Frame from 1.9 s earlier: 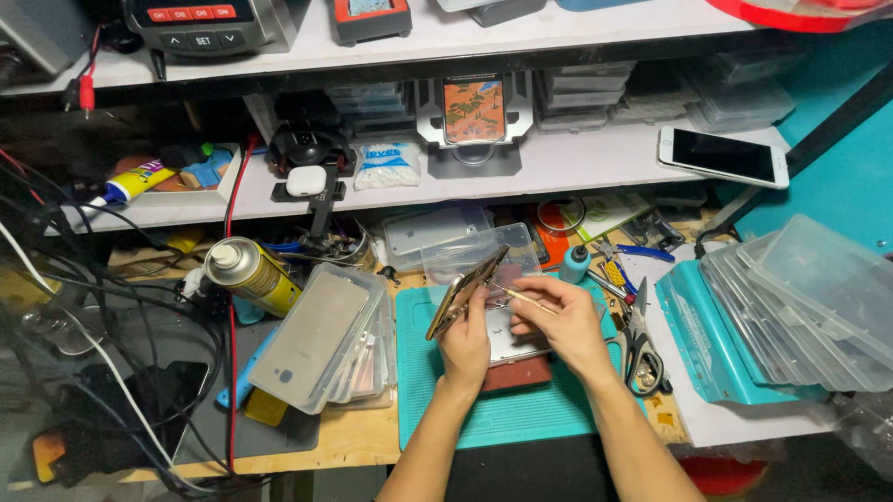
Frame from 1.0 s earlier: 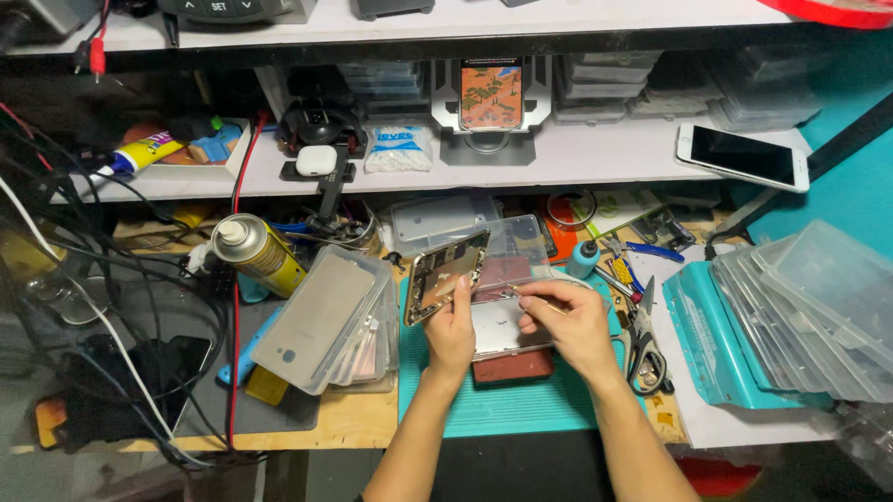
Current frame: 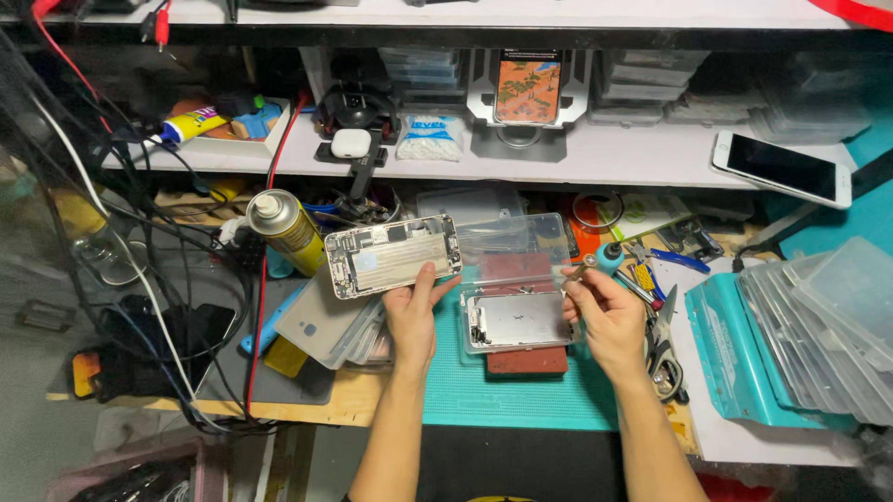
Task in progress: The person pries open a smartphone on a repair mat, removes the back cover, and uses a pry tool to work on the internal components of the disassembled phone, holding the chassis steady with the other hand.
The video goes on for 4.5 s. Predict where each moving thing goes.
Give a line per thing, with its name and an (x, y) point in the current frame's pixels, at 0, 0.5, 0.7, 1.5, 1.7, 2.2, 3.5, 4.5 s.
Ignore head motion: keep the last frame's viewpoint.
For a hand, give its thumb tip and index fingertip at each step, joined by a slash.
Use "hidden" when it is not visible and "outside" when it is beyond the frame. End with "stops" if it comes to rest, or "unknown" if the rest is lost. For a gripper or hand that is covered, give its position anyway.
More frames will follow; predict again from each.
left hand: (428, 266)/(435, 252) (440, 271)/(449, 260) (447, 271)/(461, 261) (492, 277)/(504, 270) (492, 278)/(504, 271) (496, 282)/(502, 274) (513, 282)/(518, 272) (503, 276)/(509, 268)
right hand: (570, 286)/(566, 270) (559, 291)/(562, 289) (558, 286)/(565, 285) (557, 294)/(551, 284) (557, 295)/(550, 286) (554, 295)/(547, 286) (559, 293)/(552, 285) (547, 283)/(537, 281)

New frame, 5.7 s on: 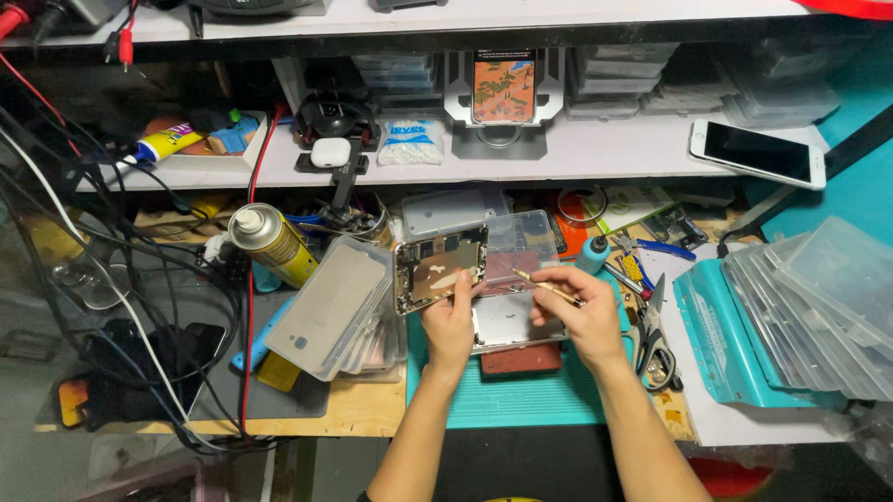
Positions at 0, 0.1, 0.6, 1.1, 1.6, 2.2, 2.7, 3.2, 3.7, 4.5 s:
left hand: (464, 276)/(469, 271) (456, 272)/(462, 265) (434, 269)/(443, 255) (442, 270)/(453, 253) (469, 272)/(479, 267) (472, 276)/(481, 268) (485, 282)/(489, 278) (491, 281)/(496, 276) (491, 281)/(498, 275) (487, 277)/(491, 272)
right hand: (538, 292)/(533, 278) (547, 296)/(540, 270) (544, 281)/(533, 288) (545, 286)/(543, 279) (535, 297)/(529, 287) (533, 297)/(527, 288) (535, 291)/(525, 296) (536, 283)/(526, 306) (538, 294)/(530, 289) (530, 302)/(530, 283)

